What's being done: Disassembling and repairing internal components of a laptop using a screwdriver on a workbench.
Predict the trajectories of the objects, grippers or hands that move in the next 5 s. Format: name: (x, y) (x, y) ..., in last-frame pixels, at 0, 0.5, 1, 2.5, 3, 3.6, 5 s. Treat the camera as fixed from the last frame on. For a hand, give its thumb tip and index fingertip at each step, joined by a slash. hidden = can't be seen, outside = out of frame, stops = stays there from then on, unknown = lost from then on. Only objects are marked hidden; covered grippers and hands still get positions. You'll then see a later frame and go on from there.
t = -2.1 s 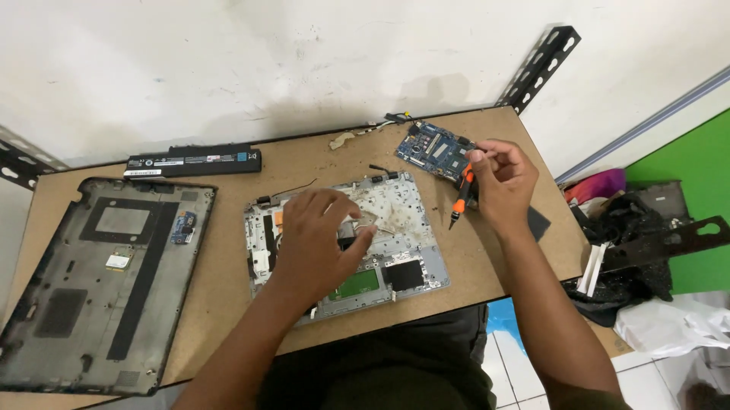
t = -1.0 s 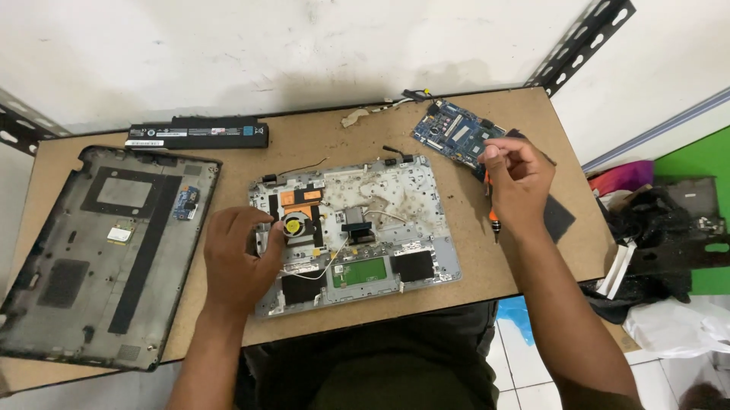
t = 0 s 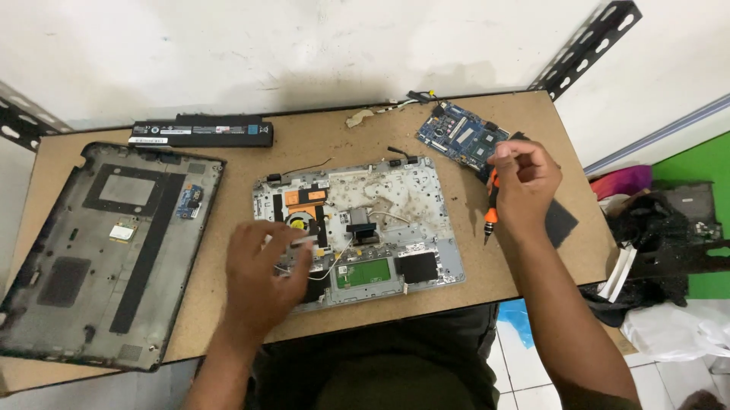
orange and black screwdriver: (493, 203) (489, 202) (488, 203) (486, 204) (488, 186) (494, 173) (496, 172)
left hand: (307, 241)/(305, 236) (398, 299)/(382, 267) (398, 308)/(386, 269) (418, 311)/(389, 261) (418, 312)/(390, 261) (417, 310)/(391, 262) (416, 302)/(389, 262)
right hand: (506, 143)/(505, 144) (496, 151)/(489, 153) (491, 150)/(488, 152) (484, 153)/(482, 157) (509, 143)/(513, 138) (526, 140)/(533, 135) (530, 139)/(536, 134)

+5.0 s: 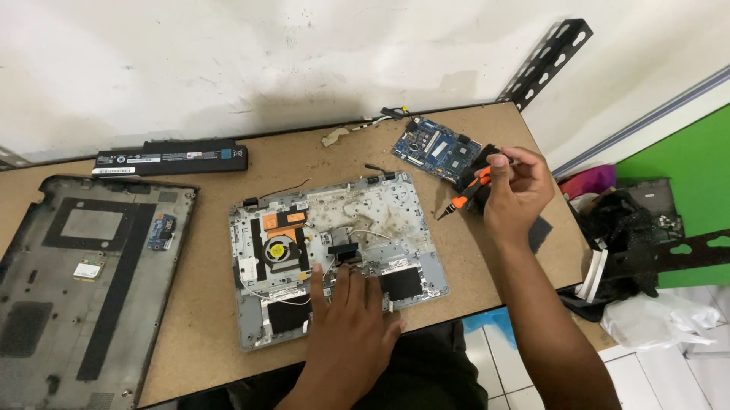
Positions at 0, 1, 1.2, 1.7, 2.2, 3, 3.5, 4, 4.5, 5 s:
orange and black screwdriver: (471, 188) (379, 206) (370, 200) (369, 197) (369, 195) (338, 190) (324, 203) (320, 207) stops
left hand: (402, 322)/(373, 282) (357, 253)/(352, 259) (350, 243)/(350, 249) (350, 239)/(349, 237) (344, 234)/(337, 227) (284, 203)/(279, 194) (265, 205)/(265, 196) (254, 202)/(259, 192) (246, 200)/(256, 194) (248, 204)/(256, 193)
right hand: (500, 156)/(506, 151) (404, 166)/(411, 155) (392, 158)/(400, 149) (390, 155)/(399, 148) (395, 154)/(401, 148) (361, 184)/(373, 170) (335, 210)/(344, 197) (330, 218)/(335, 206) stops

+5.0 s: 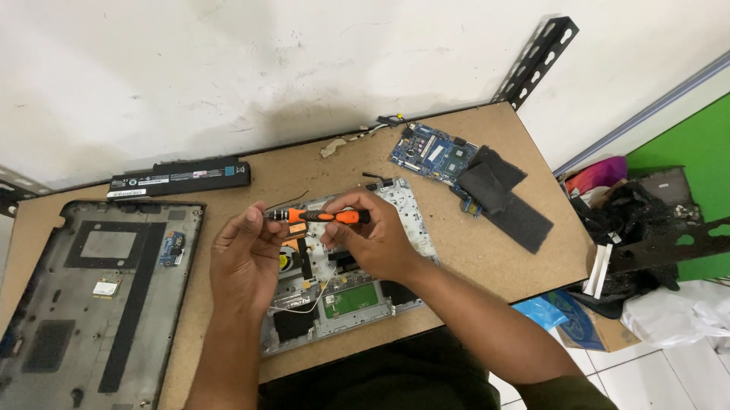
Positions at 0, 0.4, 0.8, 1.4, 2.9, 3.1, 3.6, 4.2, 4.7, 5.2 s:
orange and black screwdriver: (316, 215) (318, 213) (320, 212) (320, 212) (344, 201) (350, 199) (358, 197) (359, 201) stops
left hand: (250, 215)/(257, 205) (250, 215)/(261, 198) (250, 213)/(260, 196) (254, 212)/(259, 204) (285, 218)/(286, 208) (299, 221)/(295, 211) (316, 230)/(316, 222) (318, 232)/(319, 224) (320, 233)/(322, 227) (320, 235)/(324, 228)
right hand: (325, 225)/(329, 213) (325, 224)/(329, 212) (326, 223)/(332, 210) (326, 223)/(332, 211) (351, 202)/(363, 181) (355, 198)/(370, 172) (345, 204)/(348, 189) (334, 210)/(334, 206) (337, 215)/(338, 208) (335, 217)/(335, 211)

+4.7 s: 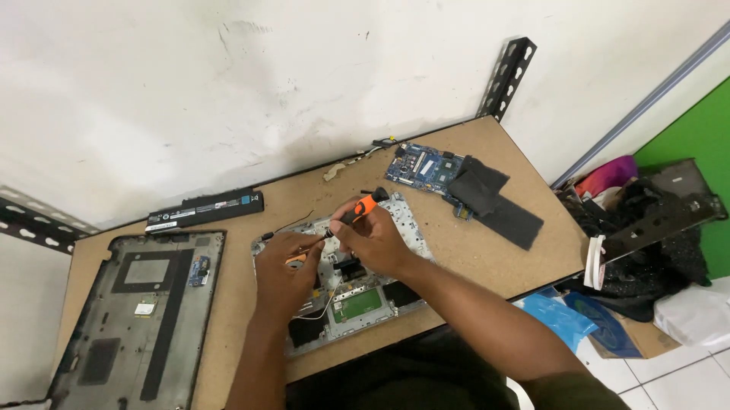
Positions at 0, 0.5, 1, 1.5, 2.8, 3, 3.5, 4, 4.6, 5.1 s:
left hand: (321, 243)/(322, 237) (322, 245)/(324, 239) (322, 244)/(323, 237) (324, 245)/(325, 238) (330, 253)/(322, 235) (321, 252)/(317, 232) (276, 247)/(285, 234) (276, 243)/(283, 230) (305, 253)/(312, 246) (301, 291)/(297, 260)
right hand: (333, 224)/(334, 219) (332, 227)/(332, 222) (330, 228)/(330, 222) (329, 230)/(330, 222) (328, 229)/(329, 220) (329, 227)/(331, 218) (339, 212)/(339, 201) (336, 215)/(338, 205) (337, 216)/(339, 206) (335, 219)/(336, 211)

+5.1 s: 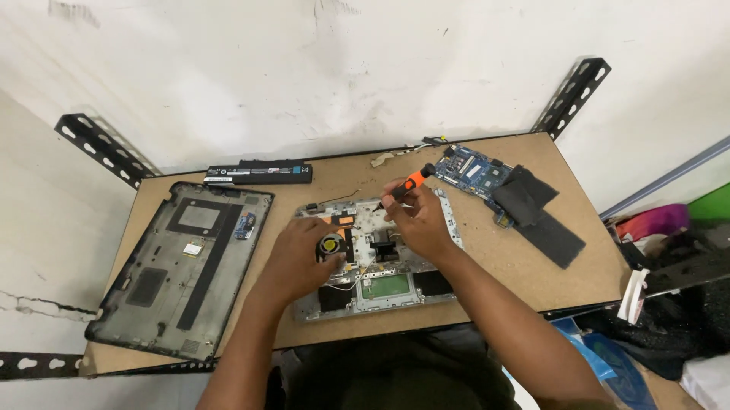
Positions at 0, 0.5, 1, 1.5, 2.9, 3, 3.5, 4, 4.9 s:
left hand: (338, 259)/(340, 230) (345, 260)/(340, 236) (349, 272)/(336, 246) (349, 277)/(347, 247) (308, 215)/(310, 200) (312, 211)/(313, 200) (325, 213)/(326, 209) (321, 209)/(326, 207) (335, 226)/(330, 213)

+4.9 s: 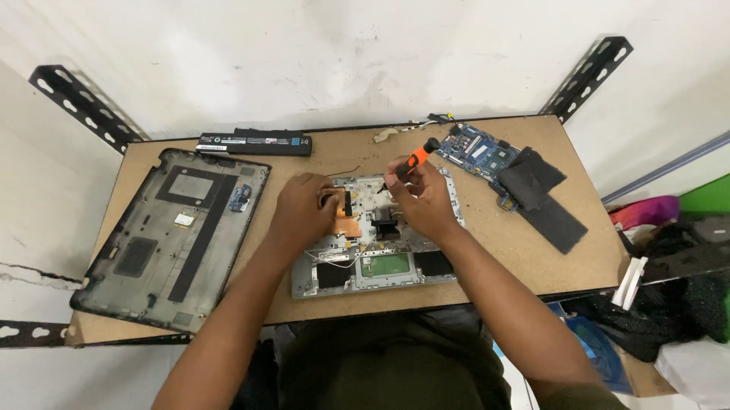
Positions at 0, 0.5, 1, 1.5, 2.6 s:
orange and black screwdriver: (408, 165) (410, 164) (408, 160) (442, 156) (463, 187)
left hand: (337, 200)/(332, 187) (343, 208)/(341, 195) (298, 182)/(312, 173) (280, 202)/(294, 191) (309, 204)/(320, 196)
right hand: (388, 178)/(391, 168) (391, 175)/(394, 168) (388, 173)/(391, 164) (433, 182)/(431, 162) (469, 207)/(470, 190)

